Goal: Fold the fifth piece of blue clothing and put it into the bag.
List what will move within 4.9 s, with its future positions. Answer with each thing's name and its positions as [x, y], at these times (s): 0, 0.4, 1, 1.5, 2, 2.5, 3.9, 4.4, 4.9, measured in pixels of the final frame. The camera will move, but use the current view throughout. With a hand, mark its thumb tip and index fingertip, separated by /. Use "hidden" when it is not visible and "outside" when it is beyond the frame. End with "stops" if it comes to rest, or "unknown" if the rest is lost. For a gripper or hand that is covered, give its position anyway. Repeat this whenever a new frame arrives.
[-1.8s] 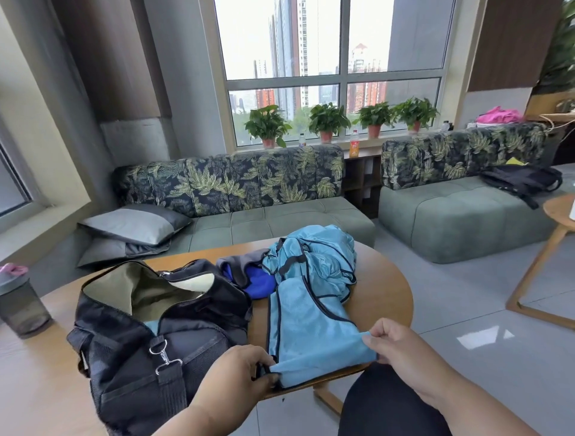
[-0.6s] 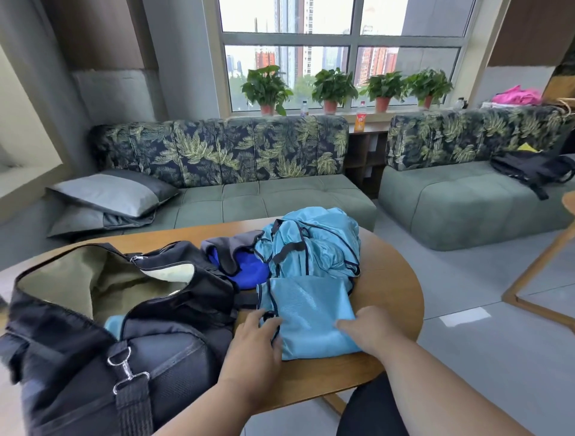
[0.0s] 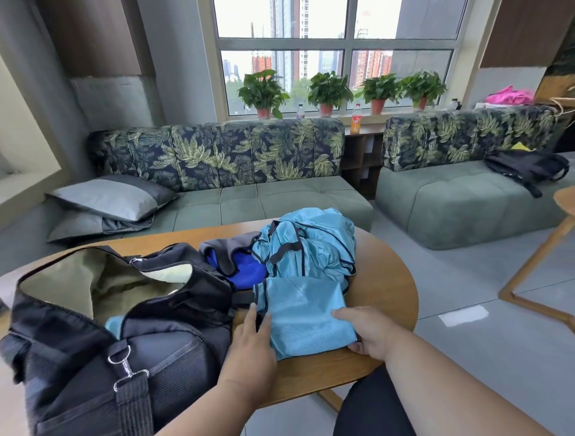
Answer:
light blue sports bib with black trim: [305, 316] [306, 318] [275, 295] [289, 352] [289, 350] [292, 353] [283, 347] [288, 345] [290, 349]
left hand: [267, 340]/[264, 305] [266, 339]/[257, 303] [259, 315]/[230, 254] [261, 384]/[279, 350] [284, 395]/[291, 383] [272, 386]/[282, 389] [265, 371]/[274, 372] [269, 348]/[274, 356] [258, 333]/[256, 310]
right hand: [329, 314]/[331, 321] [329, 319]/[329, 314] [302, 287]/[273, 277] [311, 394]/[282, 372] [303, 400]/[301, 374] [328, 325]/[327, 325] [308, 318]/[306, 313] [304, 371]/[304, 355] [306, 323]/[310, 340]

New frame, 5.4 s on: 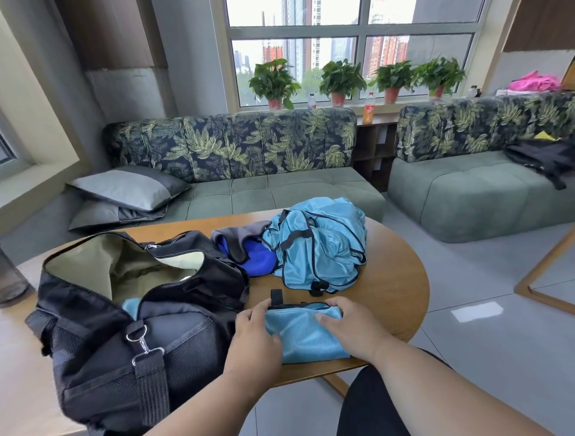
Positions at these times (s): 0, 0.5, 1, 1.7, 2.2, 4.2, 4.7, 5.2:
light blue sports bib with black trim: [304, 333] [304, 340] [302, 344] [266, 339] [188, 245] [153, 287] [138, 280] [135, 283]
black duffel bag: [137, 319] [137, 319] [137, 319] [137, 319] [137, 319] [126, 313] [130, 317] [134, 324]
left hand: [275, 331]/[269, 298] [277, 313]/[268, 311] [280, 311]/[276, 311] [210, 291]/[201, 281] [98, 290]/[88, 269] [47, 283]/[50, 255] [40, 283]/[42, 256] [38, 294]/[40, 262]
right hand: [316, 310]/[324, 298] [310, 315]/[322, 303] [310, 337]/[317, 308] [262, 354]/[258, 327] [182, 250]/[178, 242] [132, 266]/[145, 266] [131, 292]/[153, 287] [144, 302]/[150, 292]

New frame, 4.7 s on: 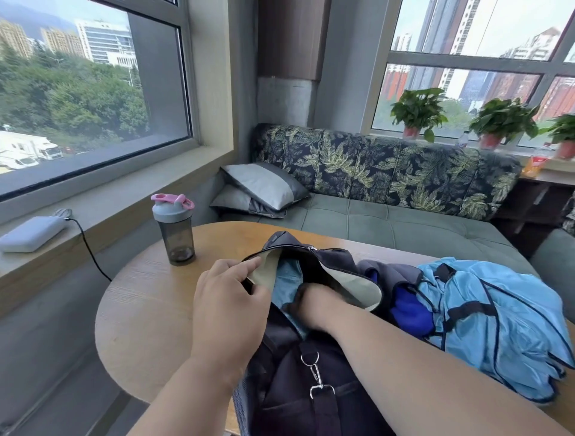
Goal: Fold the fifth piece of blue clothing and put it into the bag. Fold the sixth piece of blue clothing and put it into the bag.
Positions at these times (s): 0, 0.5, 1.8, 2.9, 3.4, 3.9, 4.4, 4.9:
light blue sports bib with black trim: [287, 288] [286, 290] [290, 298] stops
light blue sports bib with black trim: [483, 328] [483, 328] [483, 328] [483, 328] [483, 328] [485, 329] [493, 335] [475, 384]
black duffel bag: [307, 340] [307, 349] [310, 349] [276, 327] stops
left hand: [255, 279]/[260, 253] [254, 290]/[259, 259] [260, 296]/[259, 262] [487, 371]/[483, 334] [508, 378]/[483, 346] [480, 353]/[466, 358] [469, 310]/[482, 299] [487, 361]/[452, 344]
right hand: [288, 301]/[302, 301] [298, 317]/[299, 307] [290, 309]/[300, 262] [527, 385]/[525, 401] outside/[572, 361] outside [550, 361]/[536, 359] [535, 360]/[505, 346]

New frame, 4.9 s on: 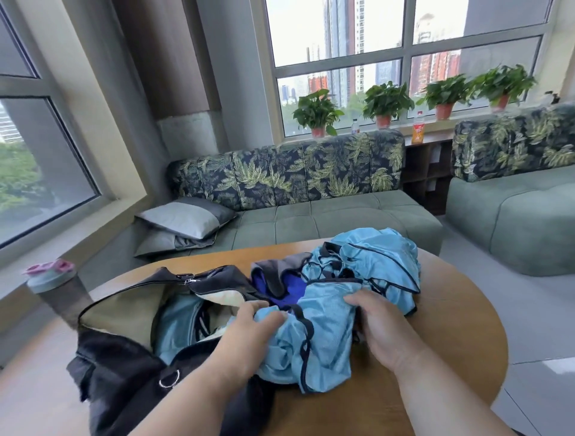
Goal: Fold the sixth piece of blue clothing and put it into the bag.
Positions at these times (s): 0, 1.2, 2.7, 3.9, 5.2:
light blue sports bib with black trim: [310, 337] [285, 320] [318, 352] [324, 358] [330, 350]
left hand: [290, 316]/[278, 311] [237, 273]/[265, 264] [268, 316]/[284, 312] [267, 304]/[297, 305] [263, 306]/[270, 304]
right hand: [342, 300]/[332, 297] [346, 309]/[341, 304] [364, 290]/[357, 267] [330, 327]/[343, 307] [385, 277]/[392, 256]

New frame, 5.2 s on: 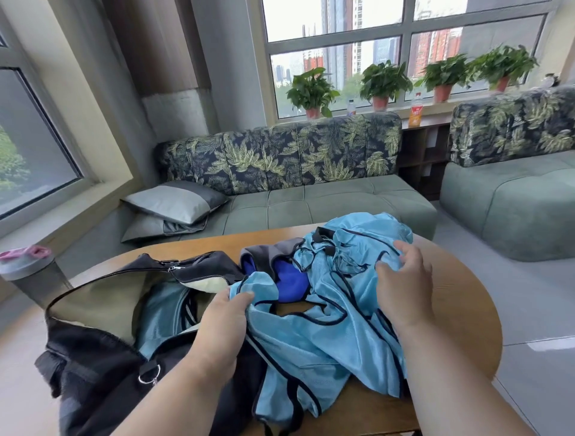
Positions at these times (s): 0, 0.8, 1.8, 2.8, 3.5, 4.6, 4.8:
light blue sports bib with black trim: [322, 340] [322, 331] [300, 337] [337, 345] [327, 303] [330, 342] [325, 341]
left hand: [251, 295]/[258, 293] [274, 295]/[249, 267] [249, 279]/[263, 267] [330, 311]/[327, 314] [270, 305]/[250, 299] [294, 285]/[286, 286] [290, 289]/[270, 289]
right hand: [380, 264]/[388, 242] [339, 252]/[327, 248] [327, 318]/[327, 307] [312, 274]/[319, 278] [386, 221]/[382, 197] [292, 298]/[295, 272] [303, 290]/[305, 282]

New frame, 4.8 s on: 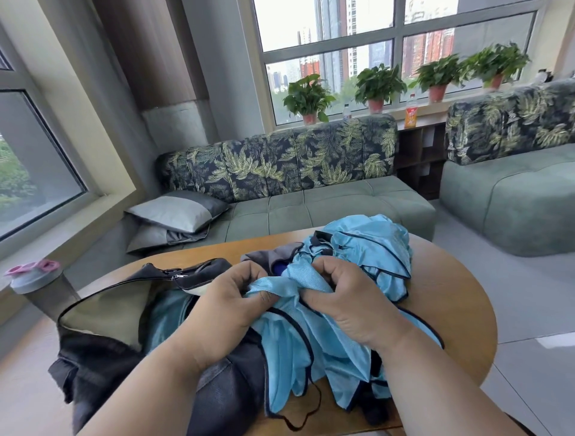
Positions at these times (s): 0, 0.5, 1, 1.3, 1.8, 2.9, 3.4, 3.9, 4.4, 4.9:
light blue sports bib with black trim: [319, 340] [329, 319] [331, 317] [328, 339] [323, 346] [319, 347] [318, 348] [314, 345] [314, 345] [295, 315]
left hand: [284, 291]/[266, 292] [289, 349]/[283, 300] [282, 301]/[284, 303] [271, 309]/[272, 288] [277, 314]/[286, 281] [284, 284]/[286, 287] [283, 294]/[290, 289] [286, 294]/[266, 295] [273, 283]/[279, 284] [237, 219]/[235, 218]
right hand: [297, 292]/[299, 284] [328, 260]/[327, 249] [331, 258]/[329, 246] [335, 262]/[338, 267] [294, 288]/[299, 294] [309, 280]/[293, 295] [292, 279]/[284, 272] [280, 300]/[288, 302] [293, 285]/[301, 291] [274, 209]/[284, 222]

